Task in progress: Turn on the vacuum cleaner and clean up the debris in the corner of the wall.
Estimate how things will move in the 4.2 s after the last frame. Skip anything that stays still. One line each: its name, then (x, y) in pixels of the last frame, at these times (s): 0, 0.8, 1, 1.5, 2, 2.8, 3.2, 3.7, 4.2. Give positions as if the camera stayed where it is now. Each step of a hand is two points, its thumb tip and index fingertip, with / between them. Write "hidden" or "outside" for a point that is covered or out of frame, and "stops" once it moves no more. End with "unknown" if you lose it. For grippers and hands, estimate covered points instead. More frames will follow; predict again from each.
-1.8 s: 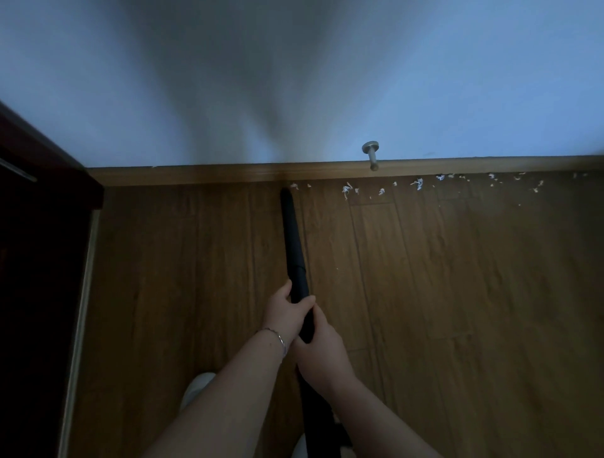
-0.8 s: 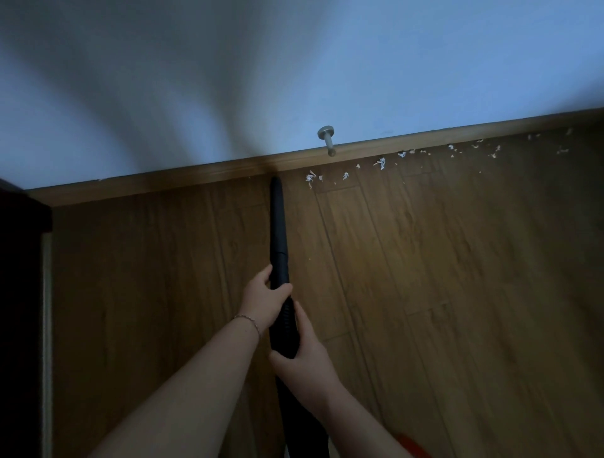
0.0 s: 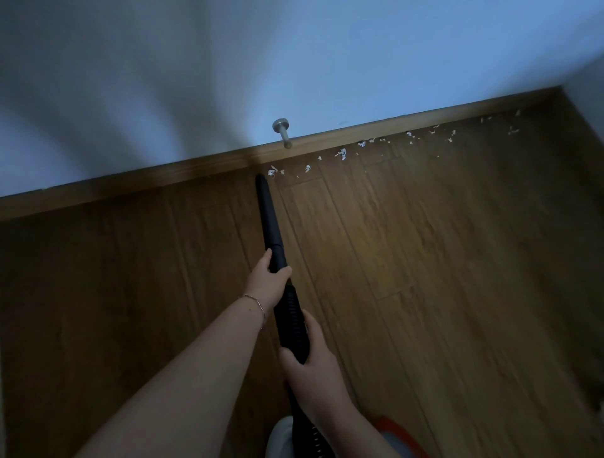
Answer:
black vacuum hose with crevice nozzle: (276, 250) (286, 243) (282, 241) (308, 241) (305, 222) (330, 199) (340, 192) (379, 195) (393, 198)
left hand: (289, 264)/(269, 246) (300, 256)/(279, 233) (294, 255)/(276, 231) (319, 262)/(303, 236) (315, 242)/(301, 219) (338, 219)/(323, 200) (348, 212)/(333, 193) (388, 214)/(369, 196) (401, 217)/(382, 198)
right hand: (277, 343)/(297, 303) (285, 315)/(295, 293) (273, 309)/(285, 291) (298, 308)/(311, 276) (293, 282)/(309, 258) (320, 244)/(337, 227) (334, 232)/(351, 219) (378, 233)/(387, 222) (394, 231)/(403, 227)

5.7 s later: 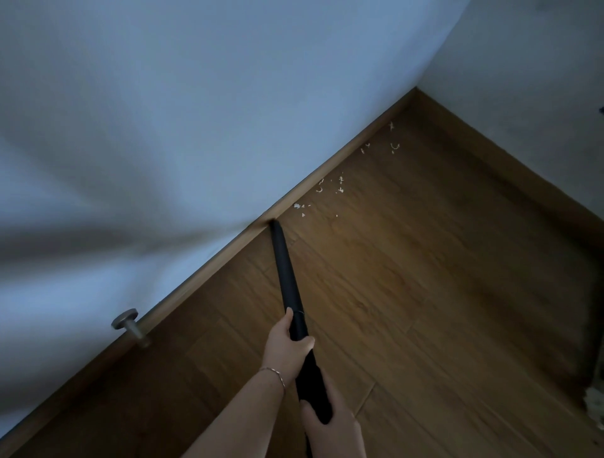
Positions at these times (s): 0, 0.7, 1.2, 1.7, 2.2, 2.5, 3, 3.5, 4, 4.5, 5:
black vacuum hose with crevice nozzle: (296, 316) (323, 285) (349, 285) (355, 273) (333, 251) (347, 247) (352, 224) (335, 233) (359, 213) (389, 183) (415, 183)
left hand: (313, 336)/(290, 305) (336, 304)/(315, 278) (363, 307)/(345, 283) (366, 296)/(360, 286) (343, 271)/(341, 265) (359, 268)/(343, 249) (362, 245)/(353, 235) (344, 257)/(330, 238) (370, 232)/(352, 217) (398, 201)/(379, 188) (426, 201)/(405, 188)
right hand: (301, 392)/(320, 355) (323, 345)/(336, 314) (347, 345)/(357, 319) (349, 324)/(356, 299) (322, 297)/(338, 273) (338, 290)/(351, 268) (344, 265)/(351, 244) (325, 278)/(337, 255) (353, 250)/(361, 234) (387, 213)/(393, 198) (414, 213)/(419, 199)

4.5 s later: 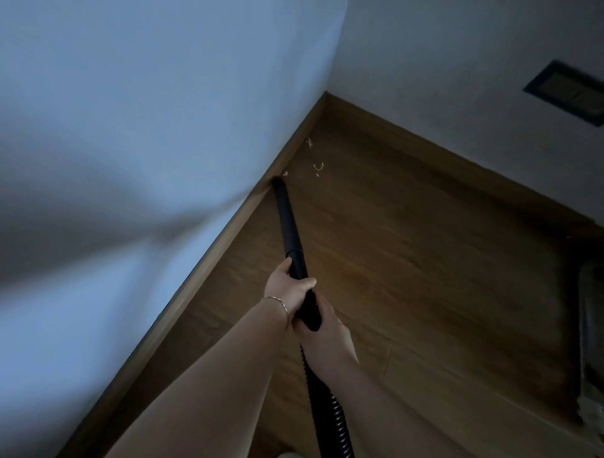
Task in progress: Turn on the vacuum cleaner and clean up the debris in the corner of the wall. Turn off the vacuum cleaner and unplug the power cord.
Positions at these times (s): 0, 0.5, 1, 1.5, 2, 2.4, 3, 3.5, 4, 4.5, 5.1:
black vacuum hose with crevice nozzle: (296, 257) (332, 243) (332, 212) (324, 192) (338, 239) (428, 390) outside outside outside outside outside
left hand: (314, 278)/(292, 256) (351, 264)/(326, 243) (347, 228)/(325, 212) (339, 209)/(320, 196) (354, 270)/(338, 246) (459, 434)/(401, 379) unknown
right hand: (295, 314)/(304, 282) (334, 294)/(340, 267) (328, 253)/(336, 232) (323, 230)/(330, 209) (321, 306)/(352, 273) outside unknown

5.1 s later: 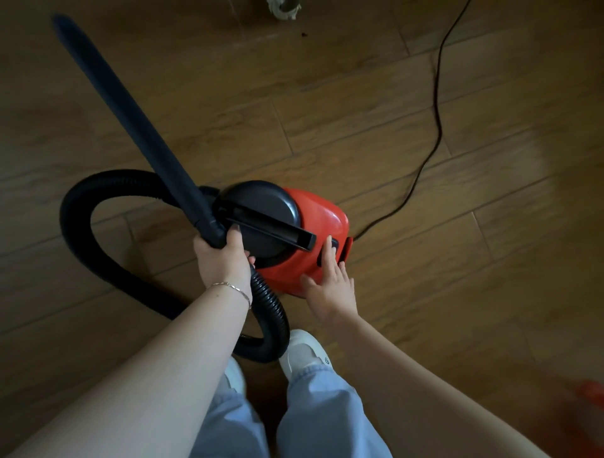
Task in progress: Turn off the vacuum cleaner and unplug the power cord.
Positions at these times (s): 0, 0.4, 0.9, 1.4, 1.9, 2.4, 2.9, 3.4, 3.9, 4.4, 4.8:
black vacuum hose with crevice nozzle: (208, 225) (211, 228) (212, 229) (180, 223) (186, 212) (235, 189) (209, 210) (199, 195) (193, 195) (191, 179) (191, 179)
left hand: (232, 226)/(217, 224) (234, 226)/(222, 232) (234, 229)/(230, 235) (199, 216)/(207, 233) (220, 196)/(232, 218) (276, 209)/(258, 199) (240, 240)/(221, 232) (212, 257)/(186, 237) (219, 266)/(185, 256) (222, 282)/(182, 273) (192, 263)/(142, 236)
right hand: (306, 275)/(328, 236) (323, 273)/(332, 242) (282, 246)/(290, 202) (218, 282)/(198, 242) (244, 263)/(211, 203) (284, 227)/(241, 200) (250, 245)/(215, 215) (208, 244)/(203, 200) (218, 248)/(193, 231) (244, 246)/(224, 244) (261, 236)/(224, 203)

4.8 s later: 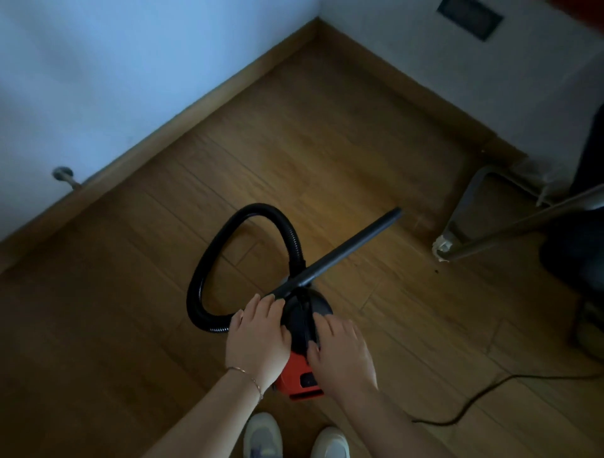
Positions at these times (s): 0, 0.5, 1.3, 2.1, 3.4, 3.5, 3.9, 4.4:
black power cord with plug: (491, 388) (491, 388) (491, 388) (491, 388) (491, 388) (491, 388) (491, 388) outside
left hand: (285, 317)/(283, 288) (506, 417)/(470, 320) unknown
right hand: (309, 338)/(313, 309) outside/(527, 388) unknown

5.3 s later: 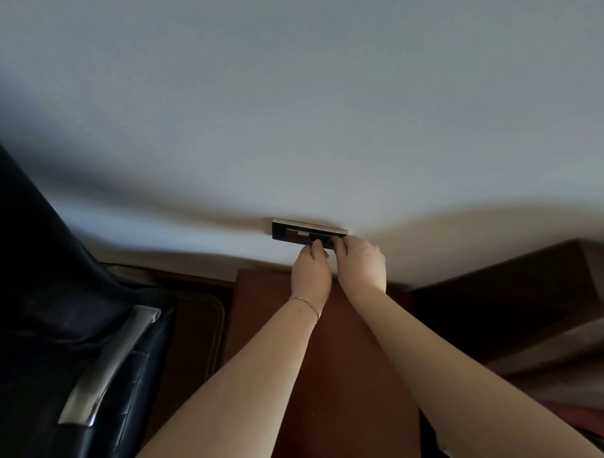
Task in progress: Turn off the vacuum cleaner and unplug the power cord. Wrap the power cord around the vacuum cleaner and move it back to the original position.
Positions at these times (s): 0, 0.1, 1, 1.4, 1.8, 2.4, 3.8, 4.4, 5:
black power cord with plug: (318, 247) (319, 248) (284, 249) (247, 277) outside outside hidden outside outside
left hand: (315, 239)/(327, 255) (315, 241)/(328, 256) (270, 254)/(286, 274) (213, 321)/(238, 345) outside unknown
right hand: (340, 235)/(339, 252) (339, 234)/(340, 252) (266, 371)/(250, 378) (228, 457)/outside outside unknown

